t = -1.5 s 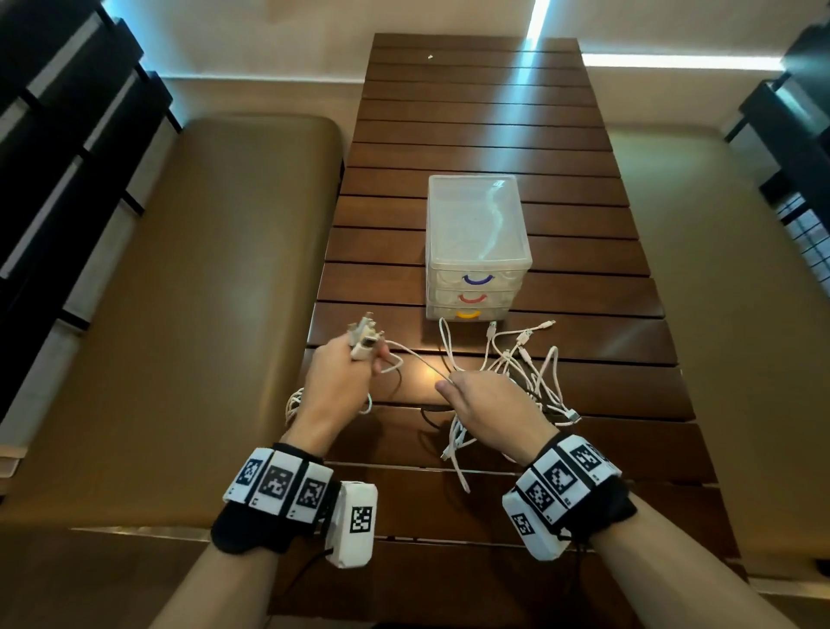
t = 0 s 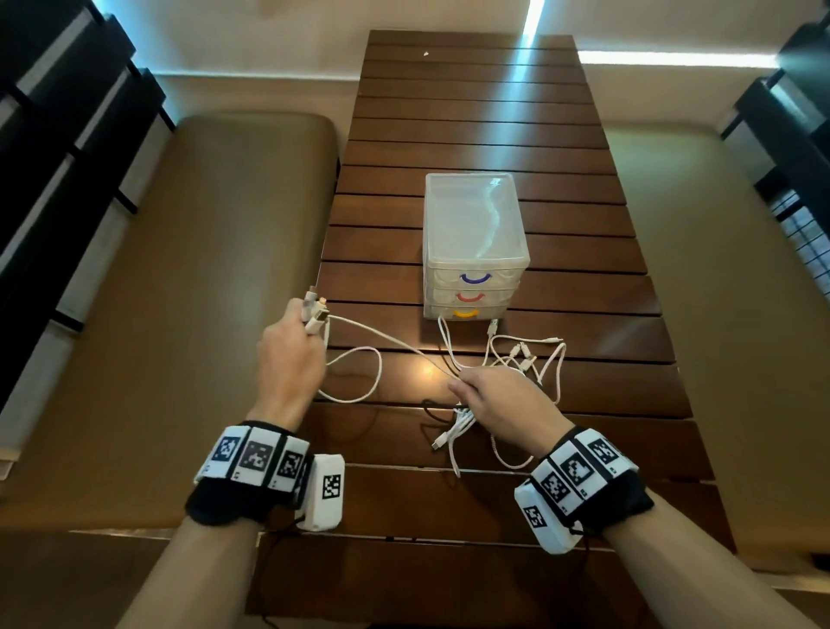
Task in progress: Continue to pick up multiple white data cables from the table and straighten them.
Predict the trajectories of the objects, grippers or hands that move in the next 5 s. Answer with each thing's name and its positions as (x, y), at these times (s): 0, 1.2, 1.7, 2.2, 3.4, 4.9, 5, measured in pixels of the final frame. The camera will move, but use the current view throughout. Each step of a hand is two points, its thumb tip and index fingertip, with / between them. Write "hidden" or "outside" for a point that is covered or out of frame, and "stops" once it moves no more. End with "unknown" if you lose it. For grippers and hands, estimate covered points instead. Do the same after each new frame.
bundle of white data cables: (315, 319) (412, 390) (396, 393) (367, 370) (158, 388) (128, 426) (146, 415)
white data cable: (389, 340) (431, 420) (456, 416) (425, 376) (242, 369) hidden hidden
left hand: (309, 313)/(320, 323) (431, 396)/(448, 373) (409, 396)/(420, 395) (383, 362)/(395, 365) (150, 354)/(170, 366) (122, 377)/(155, 427) (150, 370)/(179, 423)
right hand: (449, 380)/(468, 404) (435, 422)/(437, 344) (501, 404)/(490, 397) (461, 355)/(452, 335) (367, 387)/(349, 359) (275, 361)/(281, 347) (279, 369)/(281, 349)

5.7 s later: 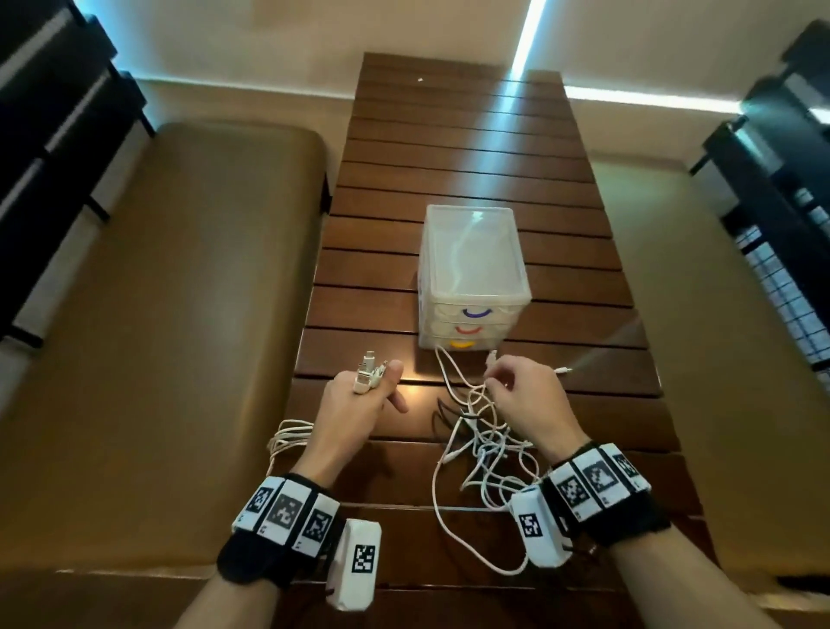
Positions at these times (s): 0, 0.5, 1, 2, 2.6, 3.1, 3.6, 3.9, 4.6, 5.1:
bundle of white data cables: (367, 377) (376, 390) (367, 404) (319, 388) (328, 404) (225, 371) (411, 414) (358, 379) (324, 380) (365, 401)
white data cable: hidden hidden (442, 416) (393, 434) (385, 445) (365, 437) (430, 430) (418, 400) (408, 348) (402, 387)
left hand: (397, 360)/(404, 410) (406, 375)/(413, 424) (396, 385)/(408, 430) (342, 364)/(367, 404) (358, 382)/(407, 404) (260, 340)/(292, 397) (425, 412)/(434, 416) (385, 371)/(386, 400) (349, 368)/(367, 383) (390, 391)/(397, 422)
right hand: (487, 377)/(480, 378) (459, 453)/(451, 440) (453, 411)/(454, 416) (381, 448)/(396, 473) (373, 458)/(372, 466) (397, 450)/(421, 474) (426, 413)/(419, 421) (438, 408)/(444, 436) (431, 417)/(459, 448) (401, 448)/(426, 462)

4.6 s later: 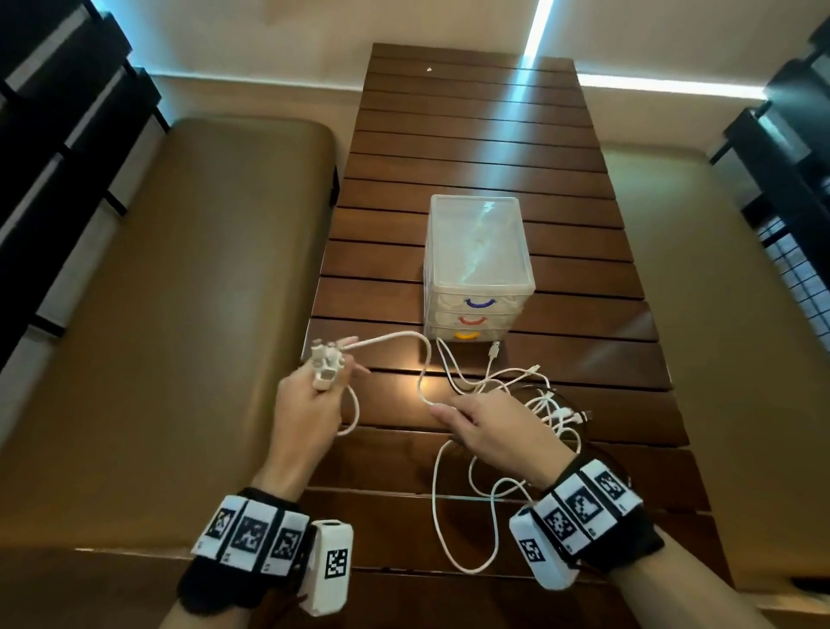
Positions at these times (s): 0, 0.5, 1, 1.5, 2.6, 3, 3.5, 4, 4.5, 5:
bundle of white data cables: (326, 367) (366, 389) (223, 352) (165, 365) (402, 409) (409, 405) (392, 394) (363, 387) (308, 324) (302, 307)
white data cable: (409, 337) (403, 376) (272, 350) (212, 363) hidden hidden hidden hidden hidden hidden
white data cable: hidden hidden hidden hidden hidden (560, 429) (506, 396) (417, 427) (384, 400) (389, 397)
left hand: (350, 356)/(368, 371) (390, 379)/(397, 410) (240, 331)/(263, 345) (177, 348)/(187, 351) (426, 399)/(400, 445) (431, 396)/(404, 435) (417, 376)/(413, 426) (403, 392)/(406, 392) (336, 310)/(352, 338) (345, 311)/(341, 331)
right hand: (432, 406)/(459, 437) (401, 436)/(426, 450) (432, 422)/(449, 444) (409, 446)/(430, 464) (473, 422)/(476, 432) (589, 418)/(582, 399) (506, 381)/(513, 379) (394, 376)/(380, 367) (399, 404)/(412, 442) (461, 376)/(475, 398)

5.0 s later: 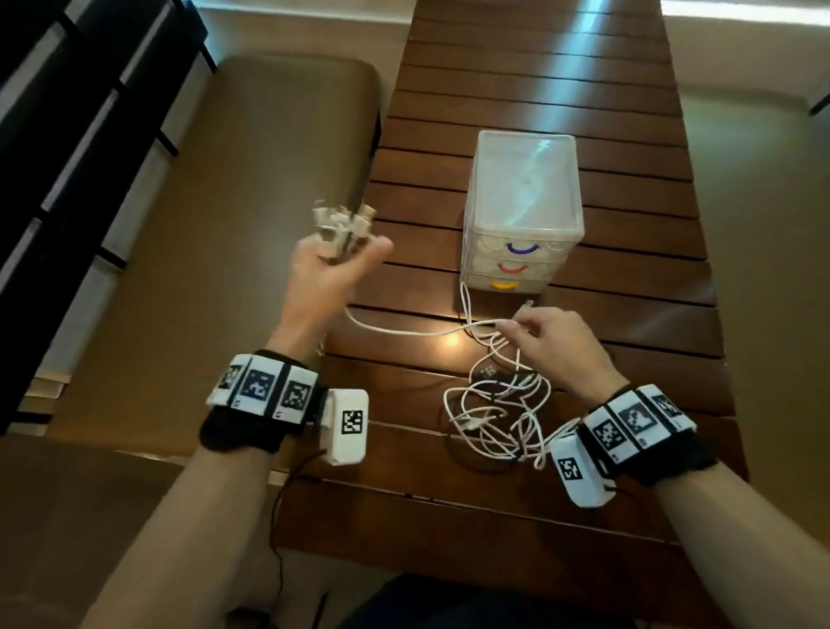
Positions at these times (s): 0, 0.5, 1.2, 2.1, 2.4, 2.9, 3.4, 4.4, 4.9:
bundle of white data cables: (341, 233) (460, 326) (404, 280) (258, 206) (300, 230) (357, 288) (166, 283) (303, 271) (407, 331)
white data cable: (421, 333) (475, 347) (453, 298) (391, 260) (413, 259) (395, 313) (269, 278) hidden hidden
white data cable: hidden hidden hidden hidden hidden hidden hidden (505, 426) (500, 398)
left hand: (382, 241)/(377, 261) (466, 330)/(455, 360) (401, 280)/(414, 238) (286, 183)/(310, 215) (312, 224)/(327, 215) (385, 298)/(381, 321) (178, 264)/(204, 287) (325, 256)/(337, 297) (431, 334)/(424, 362)
right hand: (496, 320)/(508, 344) (461, 344)/(456, 349) (499, 340)/(514, 371) (479, 314)/(487, 354) (475, 318)/(490, 360) (419, 318)/(439, 357) (374, 338)/(370, 323) (453, 369)/(456, 382) (509, 402)/(505, 396)

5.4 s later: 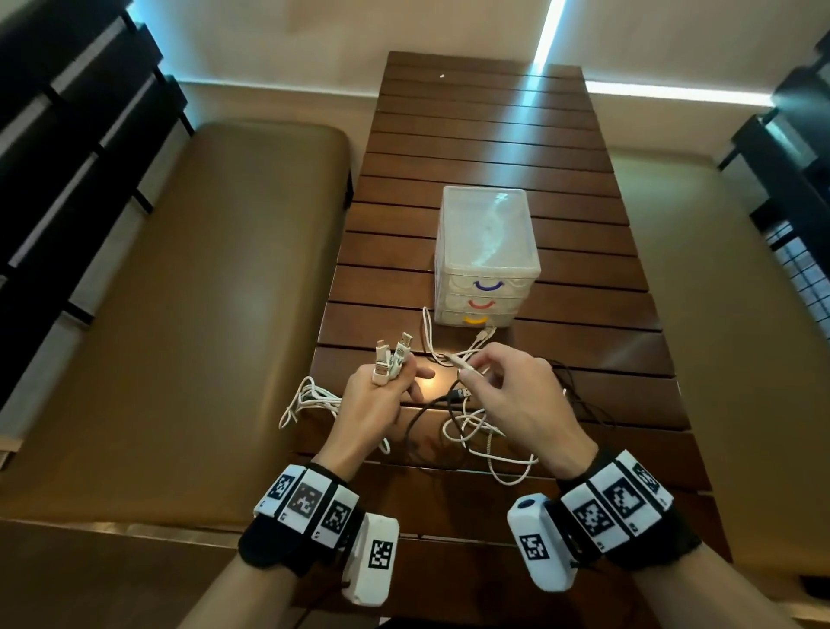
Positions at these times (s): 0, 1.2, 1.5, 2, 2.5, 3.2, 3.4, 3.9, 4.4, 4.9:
bundle of white data cables: (388, 363) (326, 334) (282, 306) (424, 355) (284, 296) (430, 380) (417, 364) (265, 319) (405, 385) (223, 321)
white data cable: (469, 402) (393, 388) (381, 389) (445, 401) (390, 330) (445, 393) (435, 383) (367, 351) (423, 400) (297, 293)
left hand: (410, 349)/(430, 375) (354, 314)/(372, 350) (317, 292)/(313, 337) (441, 358)/(413, 385) (301, 271)/(316, 296) (427, 388)/(431, 394) (413, 371)/(416, 368) (271, 316)/(282, 327) (401, 392)/(399, 401) (240, 308)/(255, 329)
right hand: (459, 369)/(464, 371) (406, 390)/(405, 409) (430, 402)/(446, 426) (425, 373)/(425, 382) (443, 360)/(442, 385) (428, 394)/(432, 404) (416, 383)/(417, 395) (451, 370)/(459, 404) (418, 380)/(419, 398) (428, 379)/(431, 396)

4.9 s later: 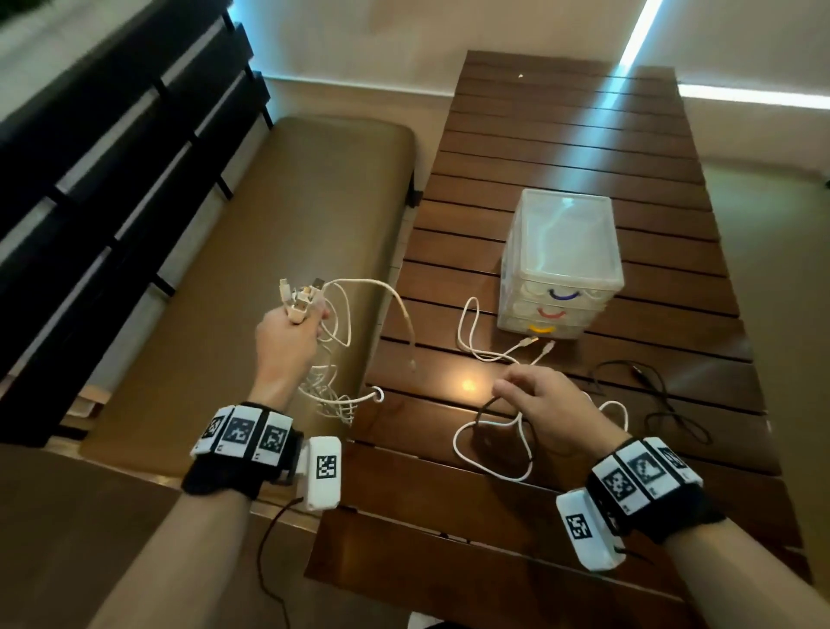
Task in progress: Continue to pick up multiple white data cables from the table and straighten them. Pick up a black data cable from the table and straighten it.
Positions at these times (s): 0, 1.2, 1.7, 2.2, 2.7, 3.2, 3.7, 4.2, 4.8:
bundle of white data cables: (303, 306) (390, 319) (408, 318) (367, 332) (365, 341) (263, 326) (233, 311) (213, 303) (267, 321)
black data cable: (642, 383) (642, 383) (638, 335) (435, 351) (416, 389) (409, 368) (414, 350) (425, 345) (339, 288)
left hand: (319, 294)/(331, 316) (413, 310)/(413, 342) (435, 308)/(431, 342) (399, 315)/(411, 339) (405, 331)/(403, 360) (276, 296)/(291, 312) (254, 291)/(265, 300) (230, 272)/(248, 294) (300, 301)/(335, 302)
right hand: (493, 384)/(496, 401) (644, 404)/(658, 389) (648, 337)/(650, 338) (441, 323)/(439, 320) (405, 352)/(408, 357) (461, 370)/(488, 381) (491, 347)/(511, 381) (528, 341)/(532, 352) (392, 223)/(392, 229)

